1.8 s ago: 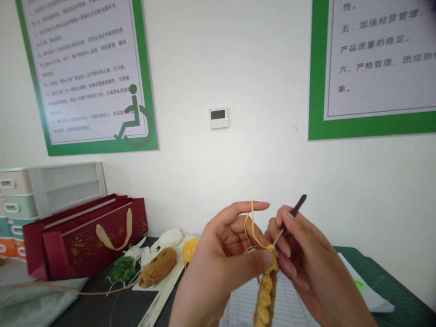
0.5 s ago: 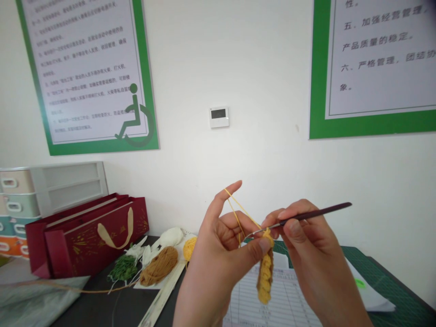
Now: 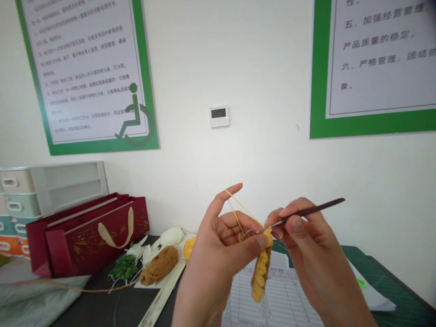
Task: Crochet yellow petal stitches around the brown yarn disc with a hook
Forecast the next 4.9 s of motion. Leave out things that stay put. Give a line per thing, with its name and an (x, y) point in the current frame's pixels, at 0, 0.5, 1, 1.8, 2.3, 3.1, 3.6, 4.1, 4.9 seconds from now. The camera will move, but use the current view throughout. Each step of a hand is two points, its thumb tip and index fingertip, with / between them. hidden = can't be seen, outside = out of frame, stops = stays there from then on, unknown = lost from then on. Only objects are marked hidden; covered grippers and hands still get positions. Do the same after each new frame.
dark-handled crochet hook: (297, 216) (295, 217) (321, 214) (339, 286) (320, 275) (331, 269) (331, 279) (332, 289) (333, 281)
brown crochet disc with yellow petals: (262, 268) (267, 273) (258, 275) (260, 280) (272, 278) (275, 272) (275, 282) (272, 278) (275, 261)
yellow yarn strand: (243, 208) (242, 208) (249, 212) (247, 210) (244, 207) (247, 203) (254, 209) (254, 209) (251, 204)
left hand: (275, 234)/(238, 187) (280, 237)/(234, 181) (281, 242)/(245, 189) (279, 241)/(241, 188) (280, 238)/(241, 188) (261, 216)/(242, 184) (280, 241)/(252, 188) (289, 245)/(251, 186) (285, 230)/(246, 183)
right hand: (291, 213)/(285, 221) (287, 216)/(282, 221) (303, 222)/(297, 226) (290, 257)/(283, 266) (276, 252)/(278, 248) (277, 240)/(283, 245) (273, 240)/(280, 256) (277, 241)/(282, 256) (277, 233)/(283, 246)

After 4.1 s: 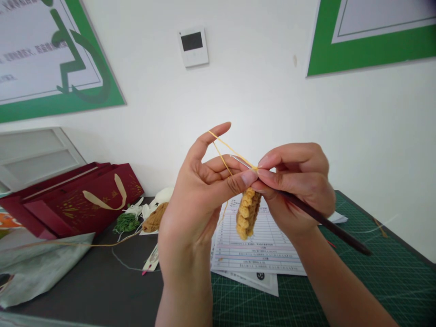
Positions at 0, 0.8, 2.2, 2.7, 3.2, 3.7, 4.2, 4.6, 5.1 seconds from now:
dark-handled crochet hook: (308, 210) (309, 204) (339, 152) (317, 144) (283, 149) (280, 154) (298, 162) (327, 161) (292, 152)
brown crochet disc with yellow petals: (248, 211) (251, 196) (238, 204) (246, 205) (235, 204) (247, 217) (242, 213) (251, 226) (241, 231)
yellow yarn strand: (231, 149) (226, 142) (221, 146) (229, 148) (225, 147) (221, 146) (214, 145) (246, 156) (242, 162)
left hand: (267, 177)/(229, 126) (265, 164)/(220, 119) (247, 166)/(219, 125) (248, 171)/(233, 131) (254, 177)/(231, 134) (260, 171)/(213, 118) (263, 166)/(203, 116) (263, 189)/(247, 130) (266, 203)/(255, 135)
right hand: (255, 178)/(259, 190) (256, 170)/(261, 181) (284, 155)/(278, 163) (287, 143)/(281, 163) (274, 141)/(272, 173) (261, 149)/(266, 170) (263, 169)/(267, 170) (292, 169)/(290, 170) (292, 143)/(280, 162)

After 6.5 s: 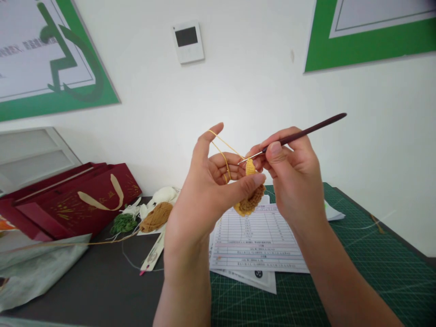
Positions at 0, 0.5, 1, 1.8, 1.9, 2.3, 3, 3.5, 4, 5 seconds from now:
dark-handled crochet hook: (292, 138) (293, 139) (292, 140) (285, 145) (287, 144) (287, 143) (268, 150) (272, 151) (273, 149) (278, 145)
brown crochet disc with yellow petals: (249, 193) (238, 192) (234, 190) (237, 190) (238, 190) (236, 185) (234, 198) (231, 197) (235, 191) (235, 192)
yellow yarn strand: (227, 144) (220, 140) (218, 140) (218, 143) (220, 141) (222, 139) (218, 147) (212, 143) stops
left hand: (264, 176)/(223, 126) (252, 174)/(215, 120) (252, 170)/(213, 116) (258, 171)/(218, 124) (258, 173)/(220, 124) (257, 170)/(218, 120) (257, 178)/(198, 115) (252, 178)/(202, 112) (247, 170)/(204, 112) (254, 167)/(205, 116)
right hand: (267, 140)/(268, 147) (273, 140)/(273, 148) (272, 141)/(273, 150) (270, 141)/(269, 151) (270, 140)/(269, 150) (271, 140)/(270, 149) (263, 143)/(262, 164) (252, 155)/(256, 158) (251, 149)/(256, 153) (259, 145)/(260, 153)

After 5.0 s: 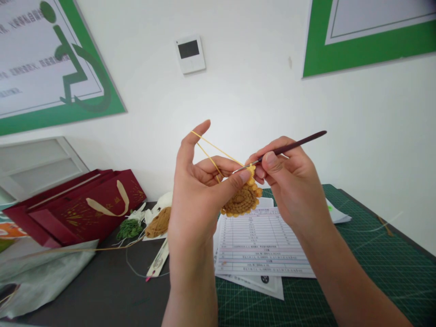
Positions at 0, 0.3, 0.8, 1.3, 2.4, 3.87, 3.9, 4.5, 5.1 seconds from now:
brown crochet disc with yellow petals: (240, 196) (240, 197) (239, 197) (239, 200) (235, 202) stops
left hand: (257, 172)/(210, 124) (255, 172)/(208, 124) (257, 172)/(208, 125) (255, 175)/(209, 126) (250, 176)/(209, 130) (249, 179)/(198, 128) (249, 180)/(198, 128) (251, 181)/(201, 125) (250, 175)/(200, 127)
right hand: (261, 151)/(263, 158) (259, 151)/(263, 159) (265, 150)/(262, 159) (263, 149)/(266, 159) (272, 146)/(269, 155) (266, 146)/(259, 160) (266, 146)/(260, 160) (265, 146)/(262, 160) (259, 153)/(258, 159)

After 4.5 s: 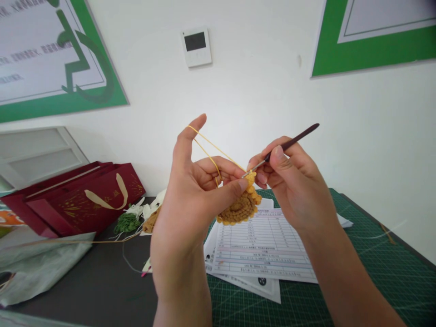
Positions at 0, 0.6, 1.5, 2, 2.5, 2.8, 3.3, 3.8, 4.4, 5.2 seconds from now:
dark-handled crochet hook: (281, 149) (287, 147) (266, 156) (269, 155) (293, 148) (330, 142) (350, 141) (350, 144) (268, 159) (275, 158)
brown crochet disc with yellow petals: (238, 203) (237, 206) (240, 207) (239, 208) (238, 208) (238, 210) (239, 212) (239, 212) (245, 214) (248, 213)
yellow yarn strand: (217, 148) (213, 148) (219, 149) (219, 149) (218, 151) (219, 152) (219, 152) (218, 152) (212, 153) (205, 149)
left hand: (255, 181)/(205, 120) (254, 175)/(203, 122) (258, 175)/(210, 124) (257, 174)/(210, 124) (258, 173)/(206, 122) (256, 175)/(206, 123) (258, 175)/(204, 122) (266, 177)/(198, 116) (264, 178)/(179, 115) (262, 176)/(171, 116)
right hand: (272, 144)/(268, 159) (265, 152)/(264, 158) (253, 160)/(254, 166) (255, 154)/(256, 168) (278, 143)/(272, 165) (295, 143)/(288, 160) (297, 149)/(294, 162) (283, 158)/(286, 166) (263, 149)/(264, 177) (274, 153)/(264, 165)

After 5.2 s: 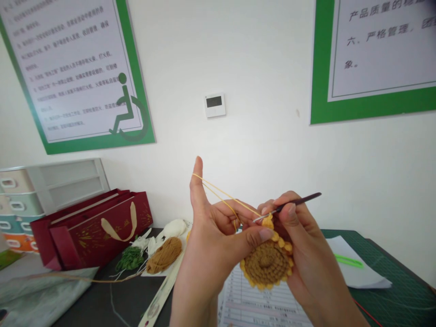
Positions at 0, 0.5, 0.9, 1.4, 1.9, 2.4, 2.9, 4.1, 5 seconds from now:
dark-handled crochet hook: (287, 206) (291, 204) (297, 201) (300, 205) (308, 209) (309, 208) (310, 203) (352, 262) (357, 208)
brown crochet disc with yellow petals: (266, 261) (269, 259) (274, 258) (270, 258) (264, 250) (263, 250) (261, 251) stops
yellow yarn strand: (227, 194) (232, 197) (233, 213) (239, 191) (239, 192) (240, 193) (239, 193) (239, 193) (242, 195)
left hand: (277, 225)/(199, 164) (222, 184)/(213, 167) (206, 184)/(203, 230) (272, 216)/(225, 163) (280, 217)/(227, 167) (278, 220)/(229, 169) (274, 219)/(223, 169) (273, 216)/(224, 169) (277, 222)/(229, 172)
right hand: (285, 202)/(277, 211) (288, 198)/(279, 208) (292, 197)/(283, 207) (286, 201)/(279, 207) (293, 206)/(289, 209) (298, 204)/(291, 210) (300, 200)/(292, 207) (293, 239)/(294, 232) (315, 207)/(312, 207)

